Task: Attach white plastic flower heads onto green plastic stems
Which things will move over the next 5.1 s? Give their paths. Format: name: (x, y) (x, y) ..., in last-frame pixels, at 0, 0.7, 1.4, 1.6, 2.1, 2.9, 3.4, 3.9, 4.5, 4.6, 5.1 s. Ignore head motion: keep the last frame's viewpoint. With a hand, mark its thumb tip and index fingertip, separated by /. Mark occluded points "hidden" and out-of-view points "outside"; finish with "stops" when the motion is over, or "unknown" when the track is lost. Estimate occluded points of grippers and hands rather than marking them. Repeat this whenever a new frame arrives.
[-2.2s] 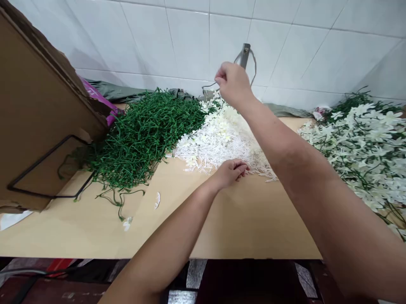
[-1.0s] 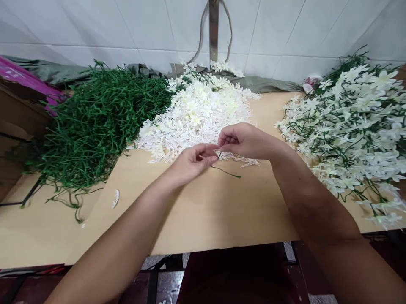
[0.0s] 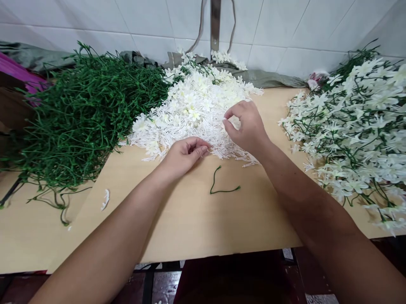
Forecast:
white plastic flower head: hidden (191, 148) (198, 140) (201, 142) (204, 140) (205, 141) (206, 140) (204, 142) (205, 144) (205, 144) (217, 130)
left hand: (212, 149)/(210, 151) (187, 150)/(190, 143) (193, 143)/(189, 153) (198, 145)/(192, 154) (204, 146)/(197, 155) (206, 143)/(200, 147) (206, 144)/(202, 149) (203, 144)/(200, 148) (207, 146)/(200, 153) (210, 145)/(202, 151) (216, 171)/(213, 171)
right hand: (226, 122)/(223, 124) (209, 138)/(212, 135) (206, 139)/(208, 142) (206, 138)/(209, 139) (207, 141)/(210, 144) (209, 137)/(212, 141) (207, 142)/(211, 144) (207, 141)/(211, 143) (209, 143)/(212, 146) (208, 143)/(211, 145) (211, 130)/(217, 129)

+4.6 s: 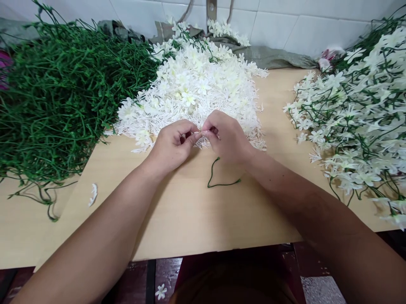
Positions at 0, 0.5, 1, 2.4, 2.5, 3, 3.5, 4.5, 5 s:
forked green plastic stem: (211, 185) (211, 184) (203, 163) (192, 165) (192, 165) (191, 167) (190, 169) (192, 162) (190, 164)
white plastic flower head: (201, 132) (214, 115) (219, 132) (213, 139) (212, 140) (211, 145) (208, 146) (212, 139) (211, 139)
left hand: (206, 133)/(197, 140) (214, 163)/(210, 162) (213, 144)/(211, 140) (210, 143)/(208, 145) (210, 143)/(207, 146) (210, 147)/(208, 150) (208, 148)/(206, 150) (206, 137)/(206, 146) (212, 142)/(203, 154)
right hand: (205, 131)/(208, 134) (207, 115)/(215, 114) (215, 130)/(220, 130) (206, 145)/(218, 138) (204, 146)/(218, 138) (208, 149)/(217, 144) (207, 149)/(214, 146) (206, 139)/(217, 138) (205, 139)/(216, 138)

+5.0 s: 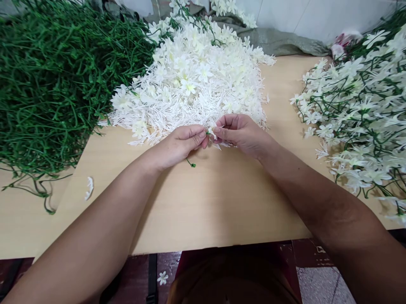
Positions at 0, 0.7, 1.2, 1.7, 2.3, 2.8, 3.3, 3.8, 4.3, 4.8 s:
forked green plastic stem: (190, 159) (190, 158) (190, 159) (195, 160) (200, 166) (198, 152) (196, 161) (243, 175) stops
white plastic flower head: (213, 132) (212, 134) (212, 135) (214, 133) (214, 141) (215, 130) (212, 134) (228, 140) stops
left hand: (214, 135)/(203, 148) (215, 134)/(197, 147) (220, 136)/(197, 147) (223, 136)/(200, 148) (224, 146)/(205, 154) (219, 128)/(206, 144) (227, 130)/(206, 145) (225, 142)/(216, 155) (209, 136)/(214, 132) (219, 120)/(221, 108)
right hand: (207, 131)/(218, 131) (202, 136)/(217, 132) (202, 140)/(216, 135) (209, 141)/(220, 133) (204, 151)/(219, 139) (210, 131)/(219, 131) (200, 143)/(217, 135) (237, 131)/(240, 126) (233, 130)/(227, 128) (242, 110)/(244, 113)

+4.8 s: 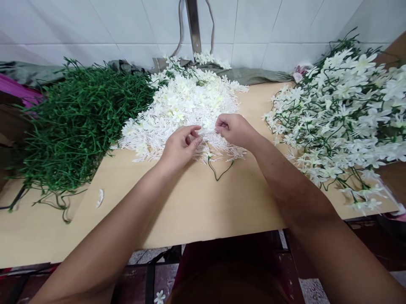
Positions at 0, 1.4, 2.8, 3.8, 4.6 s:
left hand: (201, 139)/(203, 130) (200, 123)/(200, 128) (206, 122)/(204, 120) (204, 127)/(202, 123) (206, 129)/(204, 123)
right hand: (218, 130)/(218, 132) (213, 128)/(212, 126) (209, 123)/(212, 123) (211, 122)/(210, 127) (211, 124)/(212, 129)

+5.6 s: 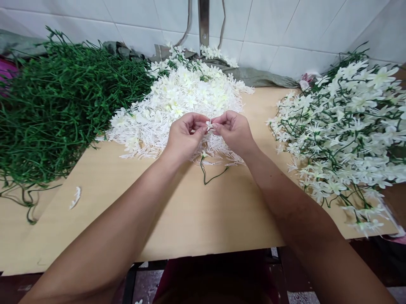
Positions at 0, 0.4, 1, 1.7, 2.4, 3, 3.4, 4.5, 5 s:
forked green plastic stem: (206, 182) (206, 182) (206, 182) (206, 182) (174, 120) (199, 154) (199, 153) stops
white plastic flower head: (204, 153) (204, 153) (204, 153) hidden hidden (213, 166) (207, 171) (189, 163) (190, 165)
white plastic flower head: (210, 127) (210, 126) (208, 127) (223, 115) (212, 142) (220, 127) (213, 132) (209, 135) (211, 137)
left hand: (209, 129)/(209, 122) (211, 130)/(209, 122) (211, 128)/(206, 126) (222, 137)/(212, 142) (165, 104)/(166, 98) (217, 140)/(201, 143) (215, 140)/(206, 143) (217, 134)/(206, 140) (215, 136)/(205, 141)
right hand: (209, 124)/(215, 124) (209, 125)/(214, 125) (208, 125)/(211, 126) (212, 113)/(223, 115) (203, 140)/(214, 136) (216, 127)/(222, 126) (214, 133)/(218, 133) (202, 138)/(217, 134) (203, 141)/(216, 137)

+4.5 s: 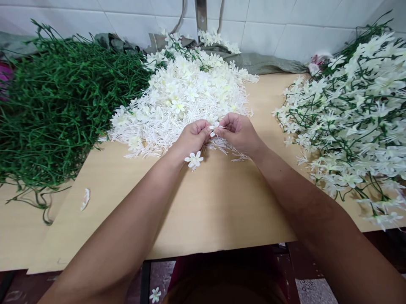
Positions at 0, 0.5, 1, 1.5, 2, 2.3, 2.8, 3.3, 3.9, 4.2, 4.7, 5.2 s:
white plastic flower head: hidden hidden hidden hidden hidden hidden hidden (165, 65) (207, 117) (229, 138) (212, 190) (183, 184)
left hand: (221, 128)/(210, 135) (219, 131)/(210, 137) (215, 132)/(210, 138) (224, 126)/(212, 136) (221, 121)/(214, 135) (224, 124)/(218, 136) (227, 140)/(218, 151) (226, 136)/(218, 151) (204, 108)/(203, 118) (233, 140)/(224, 140) (209, 188)/(200, 184) (192, 192)/(187, 180)
right hand: (207, 133)/(221, 129) (208, 136)/(220, 132) (205, 138)/(219, 133) (214, 129)/(222, 127) (217, 126)/(228, 122) outside (199, 96)/(196, 97) (159, 66)/(166, 64) (202, 114)/(219, 108) (213, 126)/(229, 128) (208, 199)/(221, 177) (173, 188)/(191, 180)

